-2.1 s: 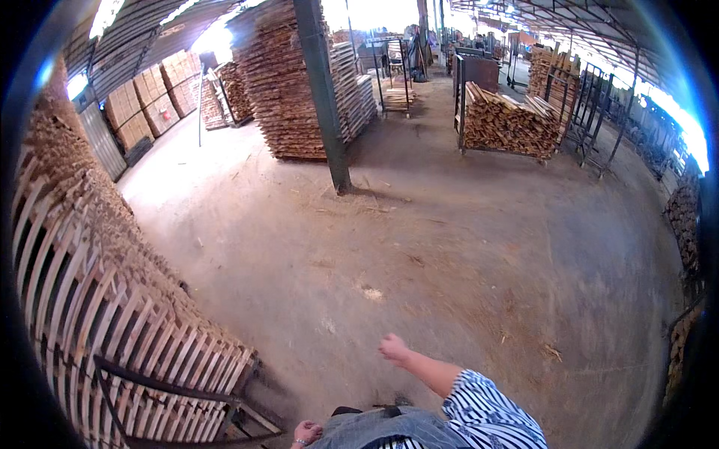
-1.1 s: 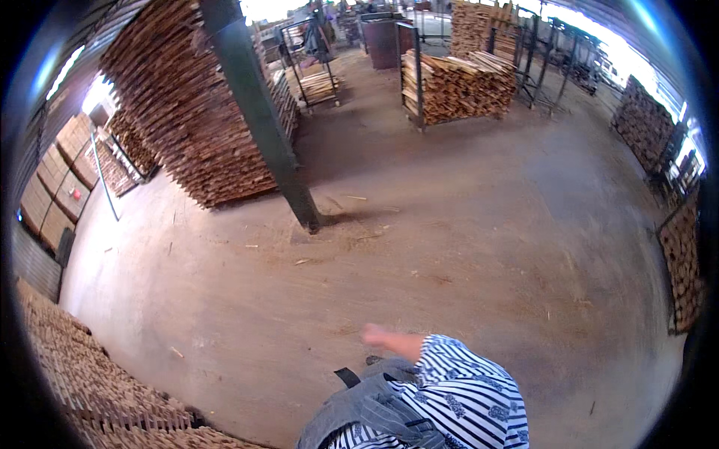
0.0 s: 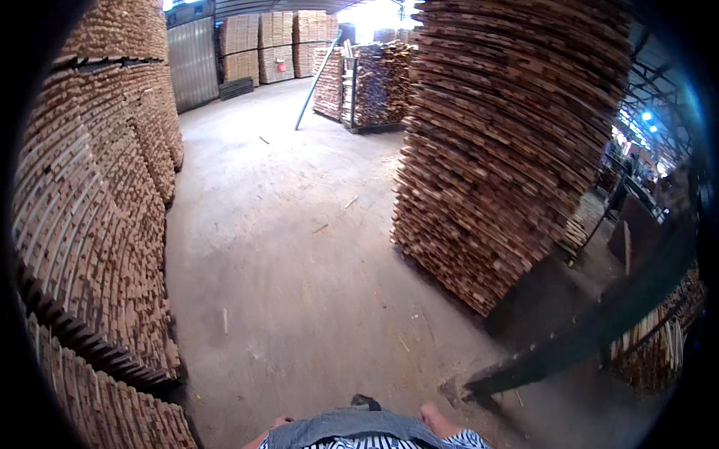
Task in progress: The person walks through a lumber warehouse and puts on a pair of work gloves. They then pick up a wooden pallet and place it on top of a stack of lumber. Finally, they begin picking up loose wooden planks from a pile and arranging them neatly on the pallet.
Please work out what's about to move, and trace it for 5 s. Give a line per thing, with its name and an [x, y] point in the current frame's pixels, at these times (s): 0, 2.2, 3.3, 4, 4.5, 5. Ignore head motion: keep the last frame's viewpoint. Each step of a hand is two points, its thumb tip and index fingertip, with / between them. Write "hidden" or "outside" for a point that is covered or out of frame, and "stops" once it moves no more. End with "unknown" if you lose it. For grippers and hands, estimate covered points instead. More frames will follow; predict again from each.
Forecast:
left hand: [301, 422]/[298, 421] [352, 167]/[352, 168] [410, 139]/[410, 141] [420, 132]/[419, 134] [432, 129]/[430, 131] [432, 124]/[430, 126]
right hand: [418, 415]/[417, 416] [400, 196]/[401, 197] [442, 169]/[443, 171] [453, 145]/[454, 148] [460, 137]/[460, 138] [457, 125]/[457, 125]

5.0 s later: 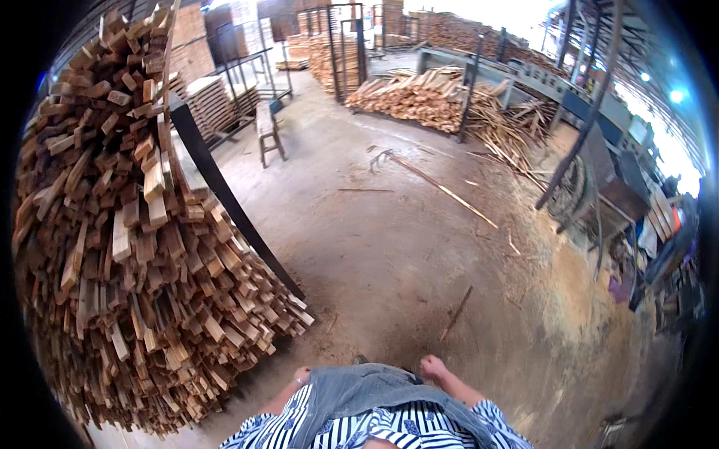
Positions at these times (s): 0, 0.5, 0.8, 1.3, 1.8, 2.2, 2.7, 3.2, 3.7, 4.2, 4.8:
pink knit work glove: hidden hidden hidden hidden [100, 232] [100, 232] [100, 232] [100, 232] [100, 232] [101, 213] [133, 174]
pink knit work glove: hidden hidden hidden hidden [110, 207] [110, 207] [110, 207] [110, 207] [112, 216] [104, 204] [137, 171]
left hand: [309, 377]/[305, 377] [323, 302]/[321, 305] [310, 283]/[310, 287] [278, 244]/[278, 245] [264, 244]/[265, 250] [258, 225]/[258, 231] [215, 210]/[215, 214] [151, 204]/[141, 209] [117, 212]/[108, 215] [106, 196]/[102, 201] [161, 167]/[162, 166]
right hand: [410, 361]/[411, 366] [420, 259]/[421, 261] [333, 98]/[331, 75] [281, 54]/[282, 35] [253, 45]/[256, 31] [219, 65]/[217, 51] [219, 150]/[214, 152] [227, 167]/[229, 170] [219, 181]/[222, 185] [219, 176]/[220, 178] [188, 172]/[190, 178]

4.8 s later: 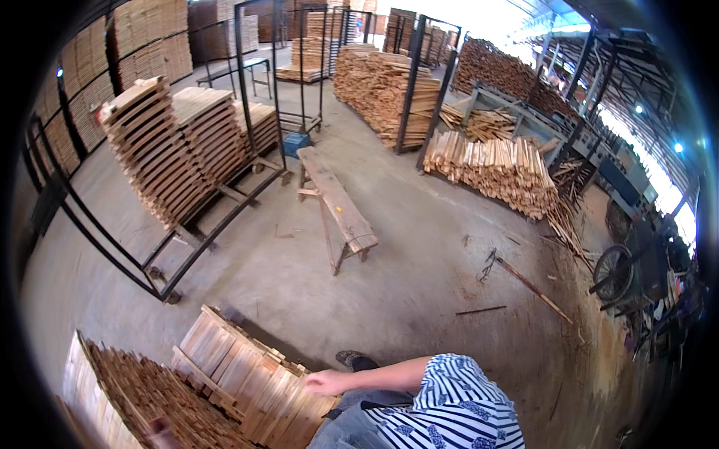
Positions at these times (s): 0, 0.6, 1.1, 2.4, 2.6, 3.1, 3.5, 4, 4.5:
pink knit work glove: [161, 432] [298, 336] [301, 328] [317, 383] [312, 369] [329, 371] [313, 374] [285, 378] [294, 364]
pink knit work glove: outside [258, 363] [286, 373] [343, 407] [340, 408] [338, 398] [331, 400] [323, 402] hidden
left hand: [248, 419]/[240, 409] [293, 353]/[287, 338] [315, 348]/[304, 336] [342, 358]/[342, 362] [341, 364]/[343, 366] [355, 356]/[357, 360] [353, 356]/[358, 360] [329, 343]/[327, 346] [315, 349]/[314, 356]
right hand: [305, 389]/[305, 388] [315, 312]/[300, 327] [317, 309]/[300, 307] [341, 373]/[332, 384] [312, 368]/[303, 383] [346, 381]/[339, 394] [346, 385]/[350, 397] [291, 395]/[287, 404] [305, 381]/[299, 388]

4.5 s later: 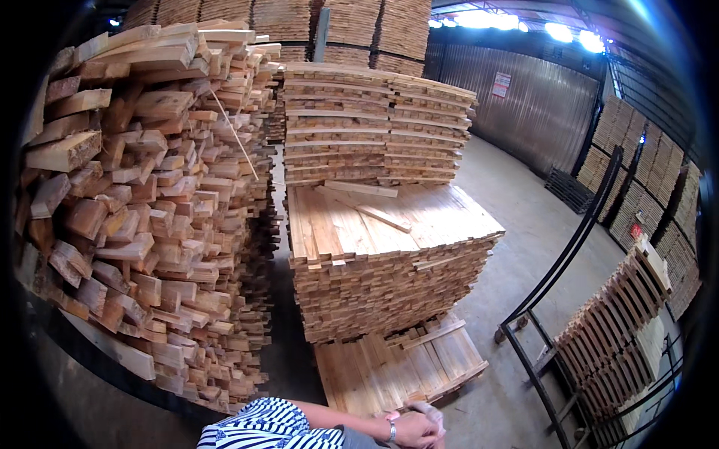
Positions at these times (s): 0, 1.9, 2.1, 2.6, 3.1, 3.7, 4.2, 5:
pink knit work glove: [429, 416] [434, 421] [432, 420] [427, 420] [423, 429] [424, 435] [418, 443] outside
pink knit work glove: hidden [370, 417] [372, 415] [374, 423] [369, 416] hidden hidden [382, 429]
left hand: [434, 437]/[427, 433] [421, 448]/[414, 433] [417, 447]/[408, 436] outside [423, 443]/[408, 434] [416, 446]/[405, 443] outside outside
right hand: [411, 415]/[407, 407] [442, 398]/[432, 393] [436, 399]/[433, 392] [421, 400]/[413, 402] [394, 424]/[400, 419] [388, 431]/[393, 429] [377, 425]/[381, 425] [383, 420]/[375, 425]

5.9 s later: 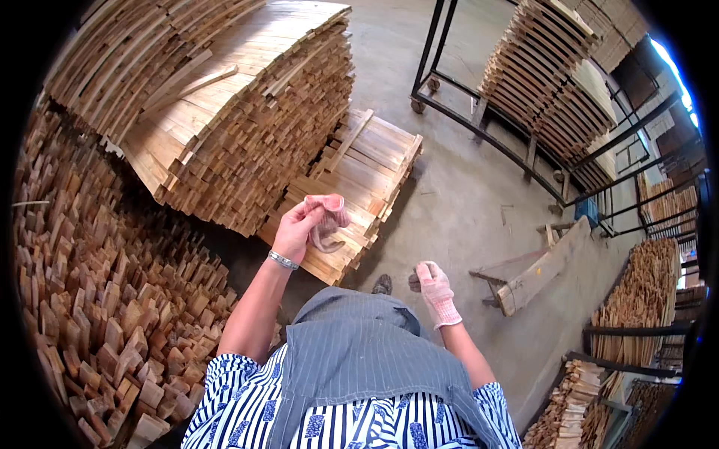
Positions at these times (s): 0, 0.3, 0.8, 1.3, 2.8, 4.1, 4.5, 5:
pink knit work glove: [436, 294] [423, 312] [436, 294] [441, 269] [425, 266] [432, 271] [443, 282] [462, 281]
pink knit work glove: [327, 219] [363, 236] [405, 244] [409, 253] [395, 235] [402, 224] [429, 240] [446, 238]
left hand: [322, 208]/[329, 202] [345, 220]/[354, 212] [410, 276]/[409, 258] [407, 259]/[405, 250] [386, 217]/[411, 208] [384, 194]/[412, 188] [442, 212]/[470, 220] [457, 205]/[484, 214]
right hand: [418, 265]/[414, 269] [401, 278]/[393, 282] [415, 260]/[408, 262] [412, 260]/[413, 259] [389, 266]/[388, 268] [393, 282]/[387, 275] [404, 297]/[402, 292] [424, 288]/[421, 288]

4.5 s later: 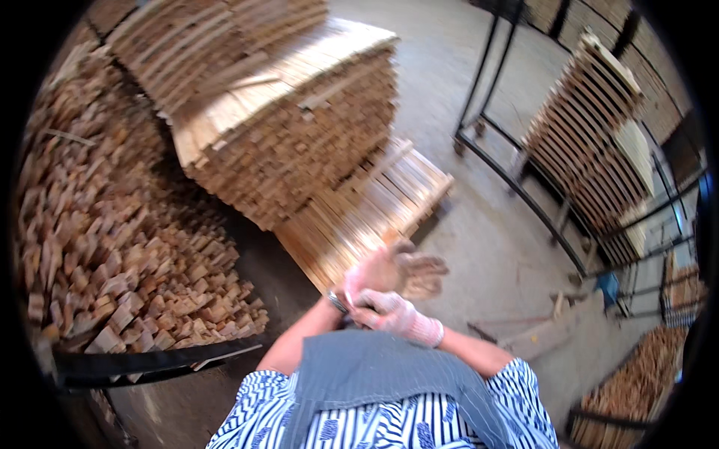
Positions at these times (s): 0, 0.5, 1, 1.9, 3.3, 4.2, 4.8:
pink knit work glove: [397, 317] [416, 322] [400, 313] [413, 312] [411, 320] hidden hidden
pink knit work glove: [391, 272] [410, 275] [415, 286] [406, 270] [416, 280] [362, 283] [372, 301]
left hand: [410, 248]/[440, 264] [430, 246]/[456, 261] [420, 286]/[438, 289] [430, 264]/[433, 270] [429, 258]/[437, 273] [378, 262]/[391, 275] [398, 287]/[404, 302]
right hand: [353, 318]/[354, 313] [377, 317]/[374, 316] [380, 319]/[379, 320] [374, 311]/[376, 312] [382, 305]/[381, 298] outside outside

